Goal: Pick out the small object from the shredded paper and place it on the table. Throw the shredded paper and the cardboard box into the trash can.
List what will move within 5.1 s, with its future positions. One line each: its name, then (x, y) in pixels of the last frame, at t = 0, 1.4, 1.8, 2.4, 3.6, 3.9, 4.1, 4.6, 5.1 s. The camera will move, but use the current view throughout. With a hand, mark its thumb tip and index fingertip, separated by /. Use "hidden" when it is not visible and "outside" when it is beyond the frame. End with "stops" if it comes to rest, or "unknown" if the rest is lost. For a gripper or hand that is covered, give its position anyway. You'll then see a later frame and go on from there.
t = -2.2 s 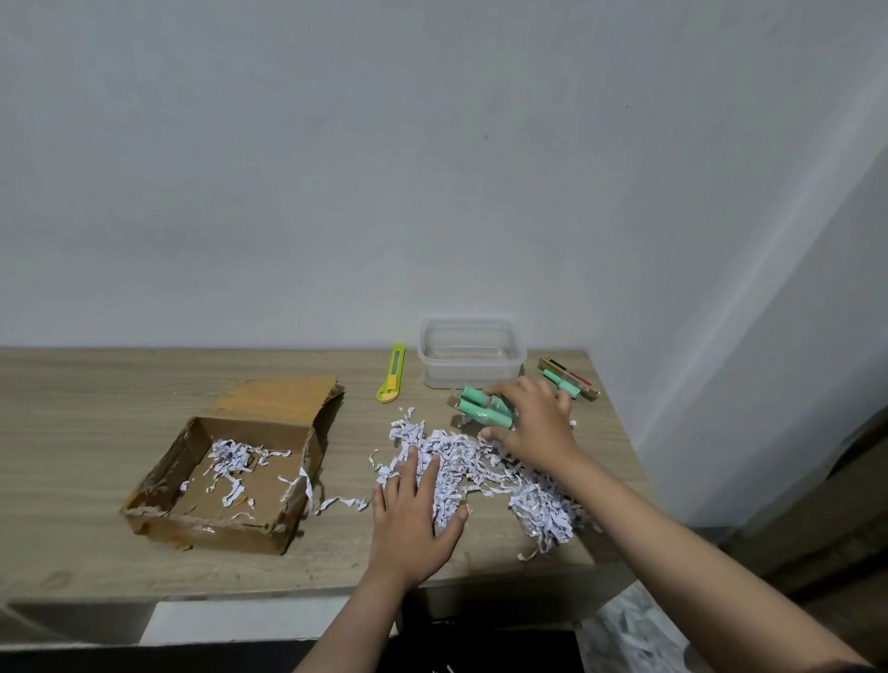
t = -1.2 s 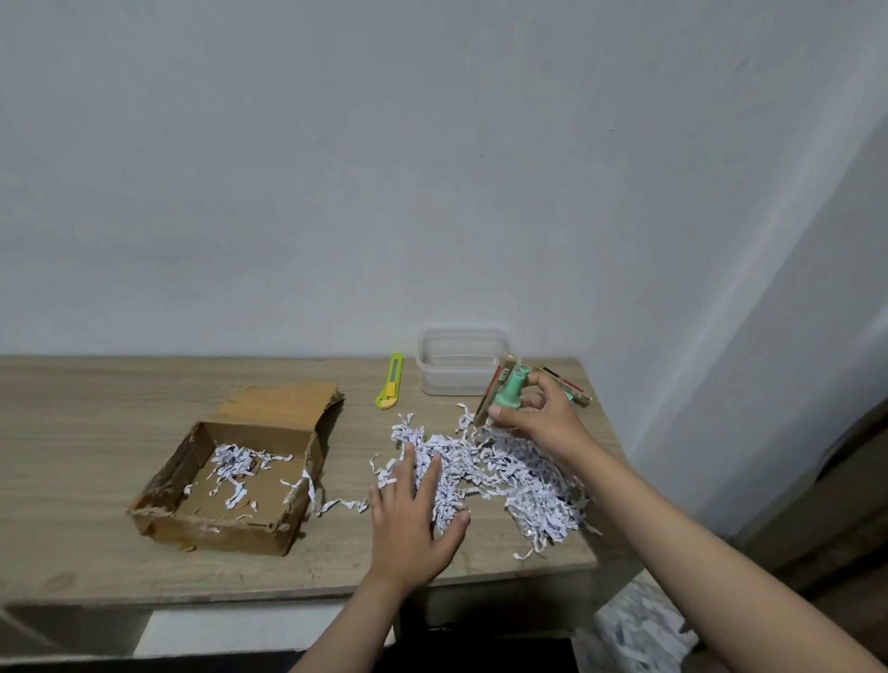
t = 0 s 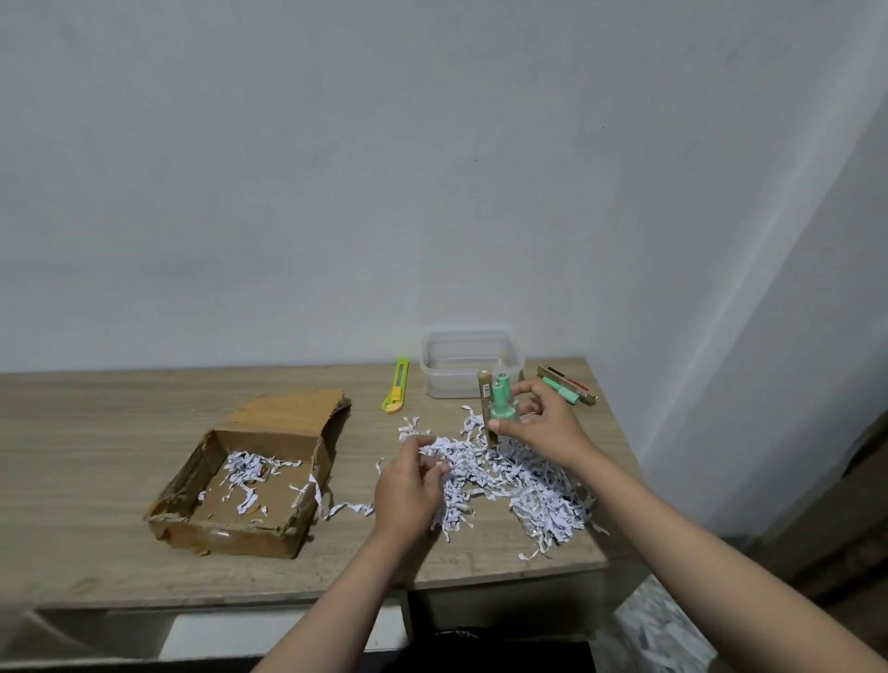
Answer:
green tube and slim brown box bundle: (498, 398) (570, 402) (573, 408) stops
pile of white shredded paper: (502, 475) (502, 475) (502, 475) (475, 460) (479, 468) (479, 468) (479, 468) (486, 464) (479, 461)
long white paper strip: (350, 509) (350, 509) (350, 509) (350, 509) (344, 487) (331, 476) (443, 411) hidden hidden
left hand: (443, 463)/(437, 444) (454, 492)/(417, 448) (431, 484)/(399, 465) (457, 489)/(428, 458) (411, 498)/(420, 484) (411, 439)/(414, 431) (443, 409)/(444, 399) (446, 445)/(440, 427) (461, 446)/(435, 428)
right hand: (490, 426)/(506, 399) (562, 401)/(577, 395) (583, 424)/(587, 420) (506, 459)/(513, 442) (524, 462)/(535, 443) (523, 462)/(535, 444) (522, 463)/(534, 445) (518, 477)/(538, 447) (492, 446)/(522, 416)

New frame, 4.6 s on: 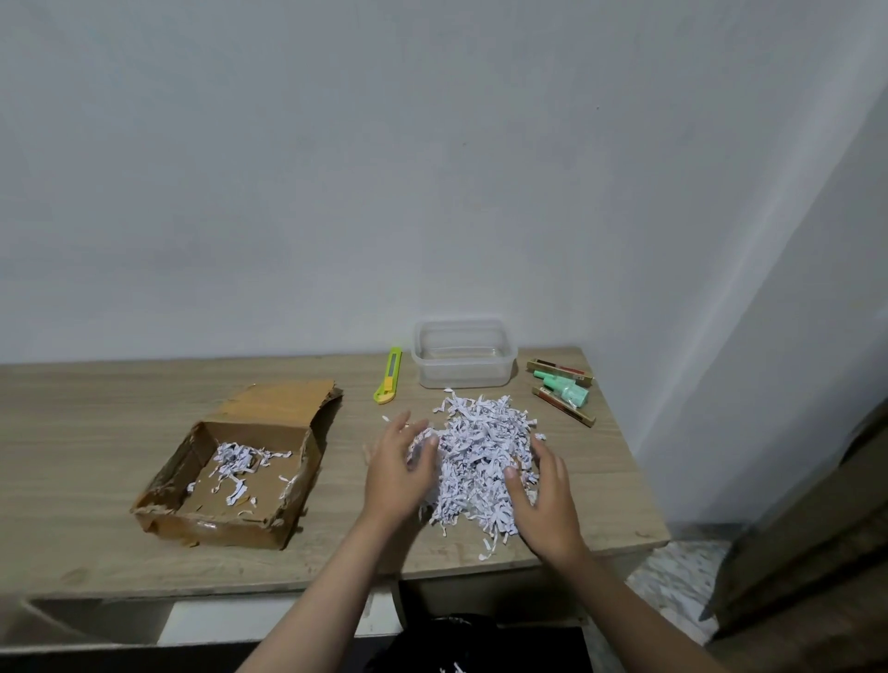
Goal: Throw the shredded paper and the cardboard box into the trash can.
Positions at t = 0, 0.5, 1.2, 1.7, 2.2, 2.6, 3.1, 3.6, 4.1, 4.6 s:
pile of white shredded paper: (477, 455) (471, 452) (478, 443) (486, 548) outside outside outside stops
left hand: (435, 436)/(430, 418) (451, 437)/(427, 418) (453, 433)/(456, 413) (433, 567)/(446, 533) outside (417, 633)/(441, 665) (426, 631)/(445, 650) (424, 550)/(427, 524) (415, 501)/(407, 474) (415, 495)/(405, 470)
right hand: (508, 468)/(529, 437) (483, 437)/(514, 406) (492, 428)/(490, 408) (476, 574)/(482, 543) outside (483, 672)/outside (473, 664)/(473, 650) (481, 548)/(481, 533) (444, 471)/(471, 431) (430, 429)/(434, 412)

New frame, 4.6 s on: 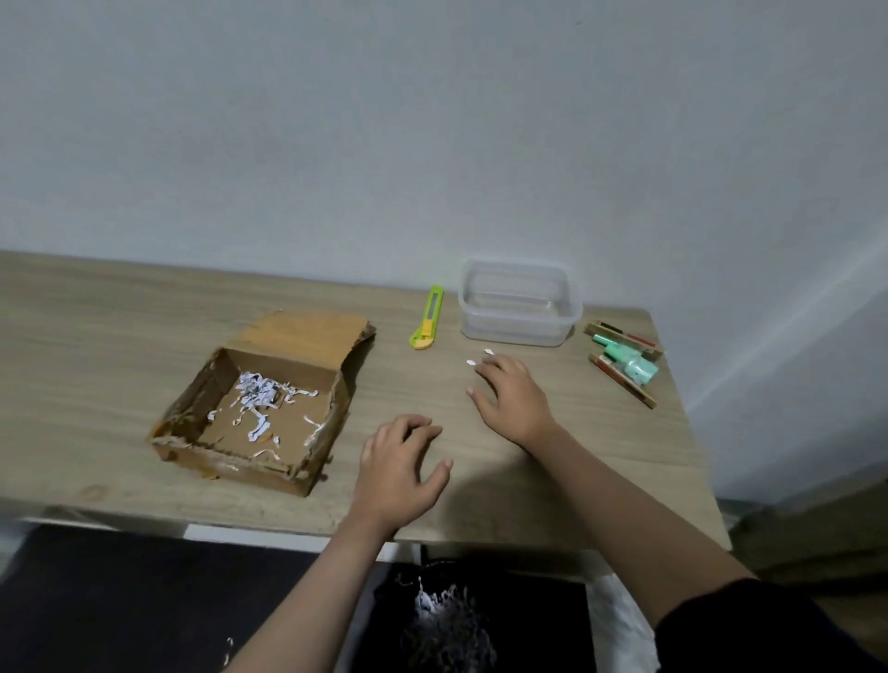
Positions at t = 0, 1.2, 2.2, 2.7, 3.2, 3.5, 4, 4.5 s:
brown cardboard box: (259, 413) (259, 413) (259, 413) (279, 415) (290, 406) (287, 407) (297, 408) (299, 408)
left hand: (449, 460)/(439, 430) (413, 514)/(423, 465) (414, 496)/(416, 468) (223, 444)/(190, 385) (203, 465)/(174, 395) (203, 459)/(181, 393) (193, 458)/(188, 401) (192, 453)/(186, 401)
right hand: (470, 387)/(476, 367) (470, 594)/(475, 612) (465, 528)/(460, 545) (346, 404)/(354, 396) (318, 342)/(315, 355) (327, 345)/(294, 359) (249, 437)/(303, 394) (250, 434)/(299, 391)

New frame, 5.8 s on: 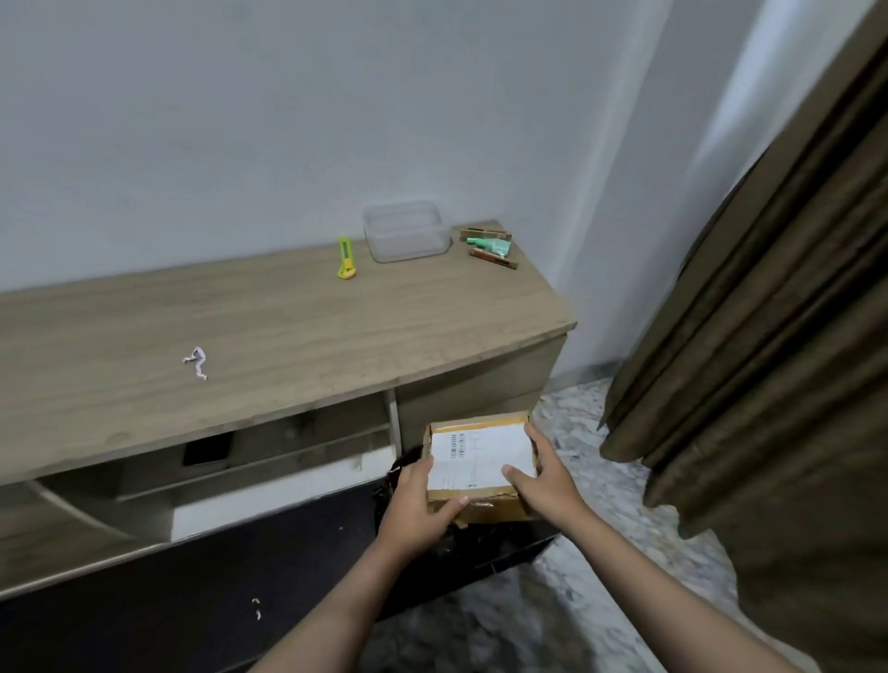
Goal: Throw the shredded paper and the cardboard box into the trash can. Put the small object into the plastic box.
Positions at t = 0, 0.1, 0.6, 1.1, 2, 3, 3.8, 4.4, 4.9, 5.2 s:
green tube and slim brown box bundle: (494, 253) (494, 253) (494, 253) (494, 253) (494, 253) (494, 253) (494, 253) (484, 251) (485, 257) (473, 219)
second green tube and slim brown box bundle: (486, 236) (486, 236) (486, 236) (486, 236) (486, 236) (486, 236) (486, 236) (477, 238) (477, 243) (465, 202)
brown cardboard box: (480, 463) (478, 465) (464, 497) (464, 497) (464, 497) (464, 497) (464, 497) (464, 497) (464, 497) hidden
left hand: (470, 496)/(443, 453) (468, 494)/(450, 460) (410, 445)/(390, 420) (247, 382)/(229, 371) (329, 400)/(341, 394) (406, 355)/(403, 355) (418, 301)/(392, 284) stops
right hand: (505, 465)/(524, 424) (499, 464)/(520, 421) (471, 409)/(487, 380) (384, 367)/(409, 337) (421, 351)/(440, 321) (434, 357)/(446, 322) (478, 260)/(485, 222) (473, 253)/(476, 231) (476, 260)/(474, 236) (459, 223)/(461, 194)

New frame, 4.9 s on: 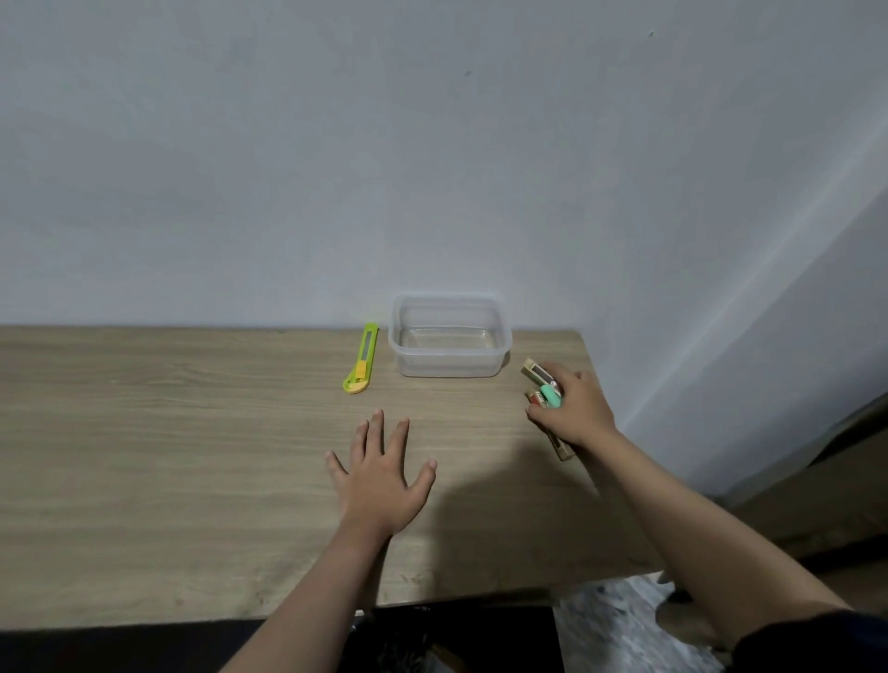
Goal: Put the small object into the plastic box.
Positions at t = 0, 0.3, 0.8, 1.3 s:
green tube and slim brown box bundle: (547, 397) (539, 353) (445, 315) (437, 341)
second green tube and slim brown box bundle: (540, 376) (532, 328) (428, 302) (418, 335)
right hand: (531, 405)/(538, 365) (514, 361)/(529, 316) (434, 337)/(420, 294) (434, 349)/(423, 327)

